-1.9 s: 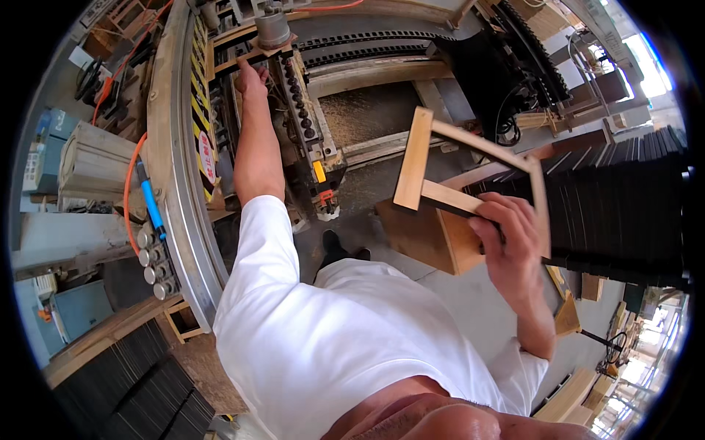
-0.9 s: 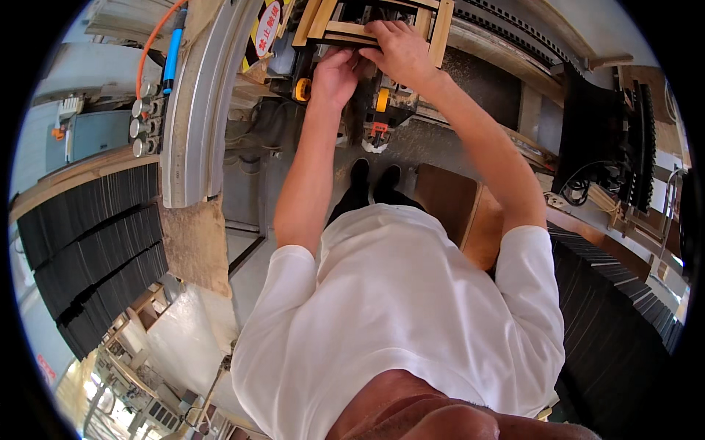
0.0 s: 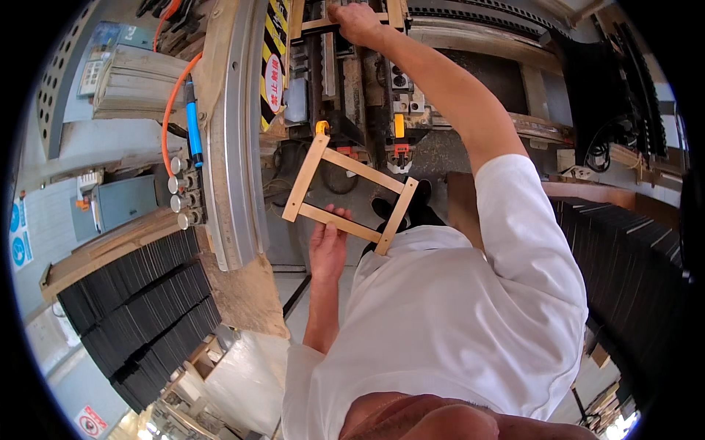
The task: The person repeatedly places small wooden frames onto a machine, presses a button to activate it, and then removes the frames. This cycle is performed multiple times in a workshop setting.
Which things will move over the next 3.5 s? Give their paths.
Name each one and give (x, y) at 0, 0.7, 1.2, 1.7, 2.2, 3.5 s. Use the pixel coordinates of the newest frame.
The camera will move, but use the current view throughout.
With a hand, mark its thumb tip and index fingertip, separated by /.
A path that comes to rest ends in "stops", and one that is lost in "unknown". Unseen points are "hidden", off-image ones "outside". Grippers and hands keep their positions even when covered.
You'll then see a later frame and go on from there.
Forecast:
small wooden frame: (350, 196) (324, 217) (328, 210) (328, 227) (340, 232) (323, 240)
small wooden frame: (348, 13) outside outside outside hidden outside
left hand: (333, 224)/(333, 208) (316, 238)/(314, 228) (325, 230)/(323, 221) (317, 240)/(313, 233) (325, 244)/(320, 240) (315, 249)/(312, 242)
right hand: (342, 22)/(339, 21) (339, 11)/outside outside outside outside outside

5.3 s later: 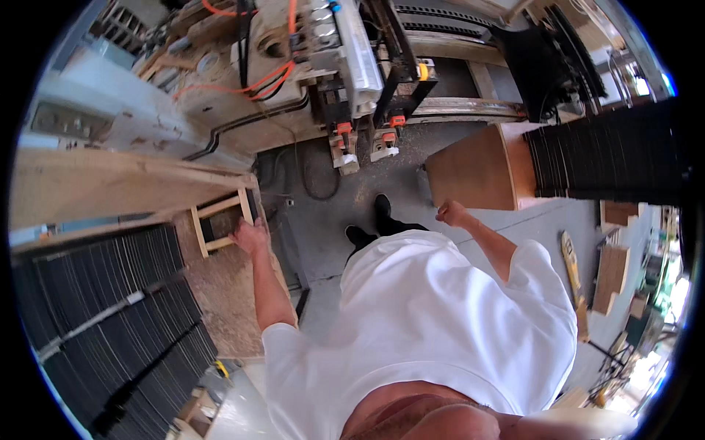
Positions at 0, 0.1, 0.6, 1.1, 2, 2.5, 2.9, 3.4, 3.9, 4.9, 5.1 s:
small wooden frame: (224, 222) (223, 218) (224, 217) (238, 210) (238, 210) (238, 210) (238, 210) (238, 210) hidden hidden hidden
left hand: (261, 216)/(245, 218) (258, 217)/(245, 219) (257, 211)/(236, 210) (382, 197)/(368, 190) (411, 88)/(408, 86) (377, 2)/(380, 6) outside outside outside stops
right hand: (439, 220)/(441, 219) (438, 218)/(440, 218) (442, 232)/(444, 232) (450, 205)/(451, 204) (444, 190)/(445, 190) (432, 160)/(432, 159) (430, 129)/(429, 129) (429, 133)/(427, 133) (437, 101)/(436, 102) (441, 112)/(439, 112) (440, 110)/(439, 110)

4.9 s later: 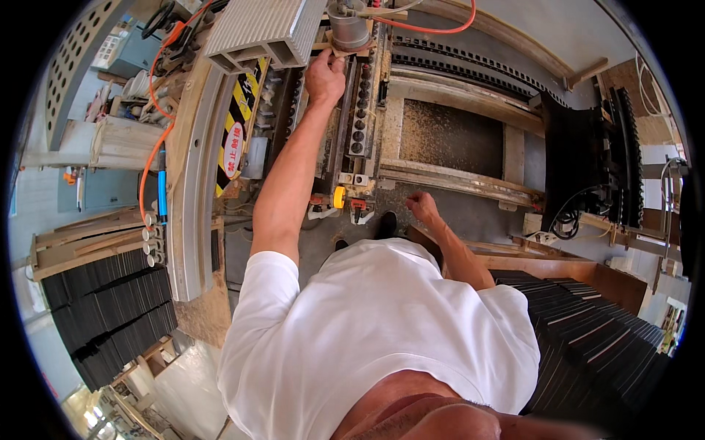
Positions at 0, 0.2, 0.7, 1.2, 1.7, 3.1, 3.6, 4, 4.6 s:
left hand: (341, 59)/(332, 51) (339, 60)/(330, 52) (344, 60)/(330, 51) (365, 53)/(322, 39) (374, 39)/(325, 31) (377, 56)/(321, 37) (377, 59)/(320, 43) (375, 55)/(320, 42) (374, 49)/(328, 33)
right hand: (407, 201)/(408, 199) (406, 200)/(408, 197) (413, 187)/(415, 185) (405, 154)/(407, 151) (406, 187)/(408, 184) (410, 195)/(412, 193) (416, 202)/(418, 200) (416, 210)/(418, 208) (407, 224)/(409, 222)

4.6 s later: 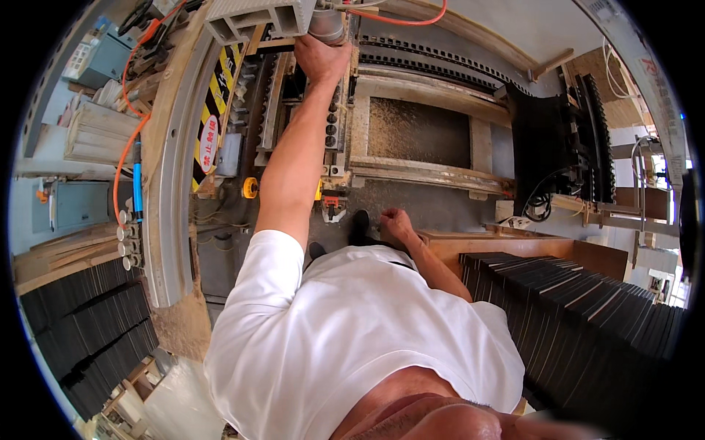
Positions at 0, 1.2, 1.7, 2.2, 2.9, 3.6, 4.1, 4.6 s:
small wooden frame: (284, 42) (284, 42) (284, 42) (284, 42) (284, 42) (284, 42) (304, 46) (285, 110)
small wooden frame: hidden hidden hidden hidden (422, 271) (385, 176) (402, 139) (305, 104)
left hand: (348, 43)/(304, 27) (391, 266)/(397, 254) (372, 166)/(353, 134) (361, 42)/(311, 26) (349, 38)/(308, 22) (289, 60)/(296, 67) (297, 45)/(299, 49) (259, 133)/(295, 120)
right hand: (382, 217)/(384, 215) (434, 312)/(445, 300) unknown

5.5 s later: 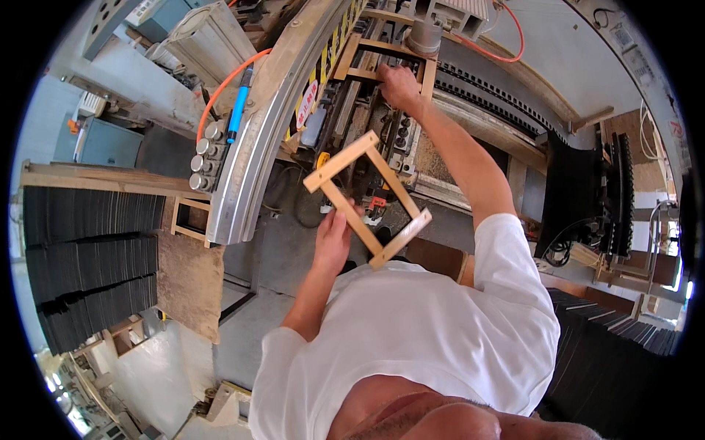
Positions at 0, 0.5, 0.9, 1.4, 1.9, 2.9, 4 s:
small wooden frame: (368, 199) (311, 243) (286, 256) (284, 252) (279, 277) (274, 272) (190, 270)
small wooden frame: (386, 66) (391, 57) (393, 34) (392, 33) (396, 38) (393, 24) hidden
left hand: (341, 211)/(352, 202) (289, 262)/(299, 253) (262, 269)/(269, 260) (259, 267)/(267, 262) (256, 284)/(261, 281) (266, 283)/(270, 279) (188, 291)/(191, 282)
right hand: (384, 86)/(385, 78) (375, 66)/(369, 57) (377, 41)/(373, 40) (375, 44)/(371, 38) (375, 41)/(379, 36) (377, 38)/(375, 32) (306, 254)/(307, 242)

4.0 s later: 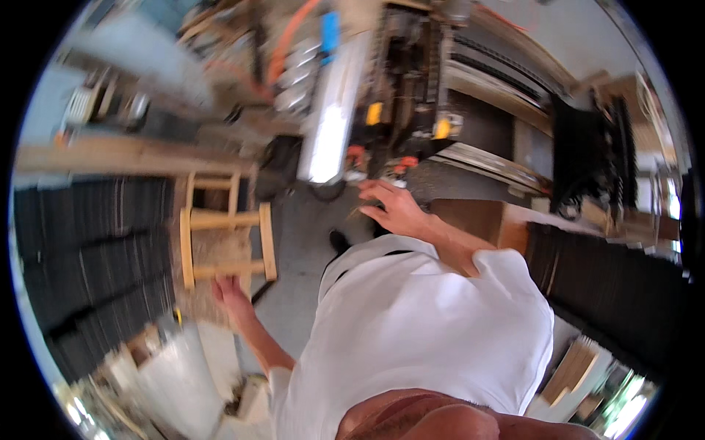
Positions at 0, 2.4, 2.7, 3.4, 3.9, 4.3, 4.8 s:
small wooden frame: (227, 245) (214, 194) stops
small wooden frame: hidden (428, 1) (428, 1) (435, 52) (432, 72) (425, 162) (368, 178)
small wooden frame: hidden (599, 227) (558, 206) (482, 80) (437, 58) (426, 29) (430, 12)
left hand: (219, 274)/(220, 264) (406, 29)/(407, 38) (404, 9)/(398, 22) (402, 63)/(408, 63) (407, 88)/(407, 82) (391, 185)/(393, 170) (335, 203)/(334, 190)
right hand: (366, 211)/(367, 197) (584, 278)/(591, 271) (547, 239)/(552, 232) (482, 109)/(483, 103) (436, 79)/(438, 69) (426, 48)/(424, 41) (418, 19)/(413, 14)

